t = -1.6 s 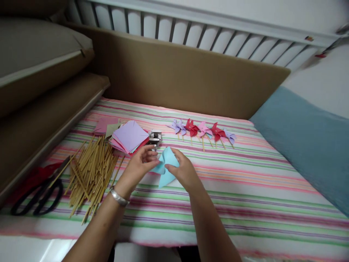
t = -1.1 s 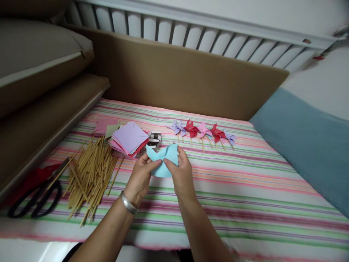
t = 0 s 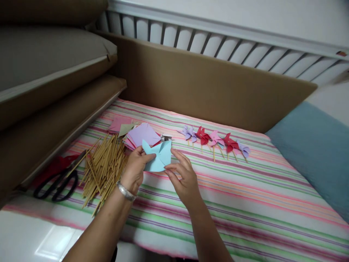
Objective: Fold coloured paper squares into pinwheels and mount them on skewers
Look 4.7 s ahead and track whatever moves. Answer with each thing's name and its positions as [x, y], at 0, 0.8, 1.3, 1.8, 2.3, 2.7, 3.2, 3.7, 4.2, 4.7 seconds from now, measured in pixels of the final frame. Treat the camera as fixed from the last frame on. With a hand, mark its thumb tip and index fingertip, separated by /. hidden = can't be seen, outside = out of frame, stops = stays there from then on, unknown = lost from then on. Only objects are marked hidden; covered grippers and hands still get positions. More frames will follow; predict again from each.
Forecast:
light blue paper pinwheel: [158, 156] [160, 159] [167, 162] [168, 164] [173, 174] [177, 164] [166, 160] [156, 154] [166, 161] [166, 162]
left hand: [159, 153]/[154, 147] [163, 158]/[158, 151] [172, 164]/[167, 155] [172, 166]/[167, 157] [173, 177]/[176, 163] [179, 166]/[177, 160] [168, 158]/[168, 156] [159, 153]/[158, 153] [172, 162]/[170, 161] [172, 163]/[171, 162]
right hand: [169, 170]/[165, 169] [168, 170]/[165, 172] [171, 165]/[171, 167] [171, 166]/[172, 162] [175, 176]/[173, 155] [179, 163]/[187, 150] [176, 162]/[181, 150] [169, 170]/[164, 168] [171, 166]/[170, 167] [172, 165]/[171, 166]

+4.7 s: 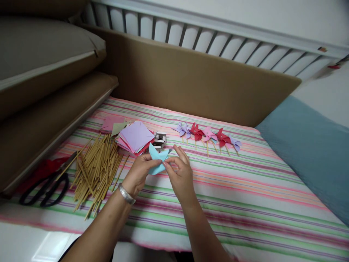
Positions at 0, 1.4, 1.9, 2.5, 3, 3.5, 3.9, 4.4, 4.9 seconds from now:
light blue paper pinwheel: [159, 159] outside outside [22, 127] [86, 138] [86, 138] [90, 137] [95, 137] [95, 138]
left hand: [165, 160]/[164, 159] outside outside [37, 131]/[27, 133] [87, 137]/[92, 132] [90, 137]/[95, 133] [95, 137]/[94, 135] [99, 138]/[100, 135] [98, 138]/[100, 134]
right hand: [166, 162]/[164, 163] [97, 166]/[92, 168] [99, 162]/[100, 161] [154, 155]/[154, 158] [150, 153]/[154, 151] [146, 150]/[149, 148] [151, 155]/[153, 151] stops

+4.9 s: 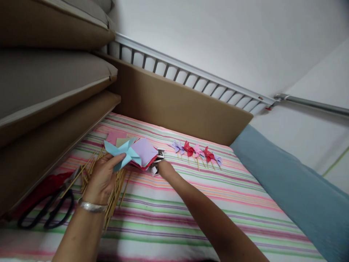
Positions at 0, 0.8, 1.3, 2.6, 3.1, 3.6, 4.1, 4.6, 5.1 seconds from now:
light blue paper pinwheel: [124, 153] [128, 153] [127, 153] [129, 154] [131, 154] [129, 153] [131, 152] [155, 164] [170, 169]
small white pin box: [155, 169] [165, 165] [161, 164] [165, 169] [162, 170] [172, 145] [161, 144] stops
left hand: [129, 153]/[127, 149] [132, 154]/[130, 150] [132, 153]/[130, 148] [134, 154]/[132, 150] [137, 154]/[134, 151] [134, 153]/[131, 150] [135, 153]/[133, 149] [158, 163]/[156, 161] [172, 170]/[170, 167]
right hand: [155, 168]/[156, 166] [160, 168]/[162, 165] [157, 169]/[159, 167] [168, 173]/[164, 173] [165, 175]/[163, 174] [173, 150]/[171, 150] [166, 157]/[164, 156] [159, 177]/[155, 179] [180, 174]/[179, 174]

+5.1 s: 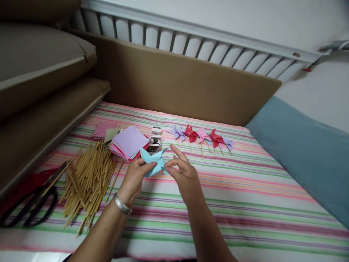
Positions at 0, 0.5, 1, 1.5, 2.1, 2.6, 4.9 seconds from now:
light blue paper pinwheel: [155, 162] [156, 162] [155, 162] [157, 163] [160, 165] [159, 166] [143, 174]
left hand: [158, 162]/[158, 159] [161, 164]/[161, 161] [161, 164]/[161, 161] [162, 166]/[163, 161] [165, 169]/[164, 165] [164, 170]/[163, 166] [144, 176]/[146, 175]
right hand: [167, 167]/[165, 167] [162, 169]/[160, 168] [163, 168]/[161, 168] [164, 168]/[162, 169] [164, 168]/[165, 169] [163, 168]/[165, 170] [127, 160]/[131, 159]

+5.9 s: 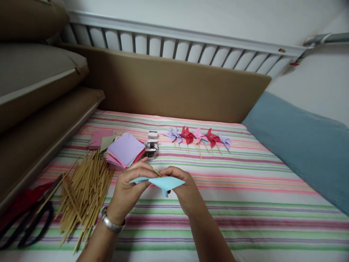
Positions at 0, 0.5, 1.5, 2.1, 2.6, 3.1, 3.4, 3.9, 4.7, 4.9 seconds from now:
light blue paper pinwheel: [162, 183] [161, 182] [157, 183] [158, 180] [160, 177] [161, 177] [161, 177] [160, 176] [161, 172] [164, 172]
wooden skewer: [158, 173] [157, 172] [155, 173] [156, 172] hidden hidden hidden hidden [178, 190] [179, 189]
left hand: [157, 179]/[159, 178] [155, 178]/[158, 177] [153, 178]/[156, 178] [156, 177]/[156, 178] [151, 176]/[150, 178] [149, 175]/[148, 176] [150, 175]/[148, 176] [151, 175]/[149, 176] [159, 170]/[154, 162] [163, 171]/[157, 161]
right hand: [161, 178]/[159, 177] [164, 180]/[158, 175] [162, 179]/[158, 176] [163, 176]/[157, 173] [163, 178]/[155, 173] [162, 177]/[154, 171] [162, 178]/[154, 170] [163, 178]/[154, 170] [184, 200]/[181, 198] [185, 199]/[182, 198]

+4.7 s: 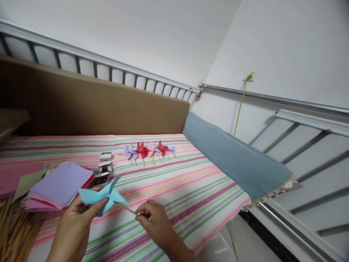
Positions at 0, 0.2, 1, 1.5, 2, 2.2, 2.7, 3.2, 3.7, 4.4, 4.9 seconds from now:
light blue paper pinwheel: [106, 196] [110, 196] [172, 148] [167, 151] stops
wooden skewer: [128, 209] [129, 208] [175, 157] [170, 160] stops
lilac paper square: [61, 183] [61, 183] [61, 183] [61, 183] [61, 183] [61, 183] [60, 182] [58, 181] [80, 203] [91, 196] [91, 195]
left hand: [106, 195]/[103, 188] [111, 195]/[106, 186] [113, 192]/[107, 183] [132, 232]/[138, 217] [97, 248]/[109, 230] [93, 249]/[104, 233] [94, 239]/[104, 228] [54, 198]/[67, 196] [73, 199]/[76, 194] [78, 195]/[84, 185] [89, 196]/[88, 192]
right hand: [139, 218]/[135, 216] [140, 216]/[137, 216] [176, 158]/[177, 158] [144, 173]/[143, 172] [69, 204]/[67, 186] [68, 206]/[67, 187] [68, 194]/[65, 195] [84, 177]/[78, 178] [102, 208]/[95, 207] [103, 207]/[92, 206] [97, 213]/[91, 214]

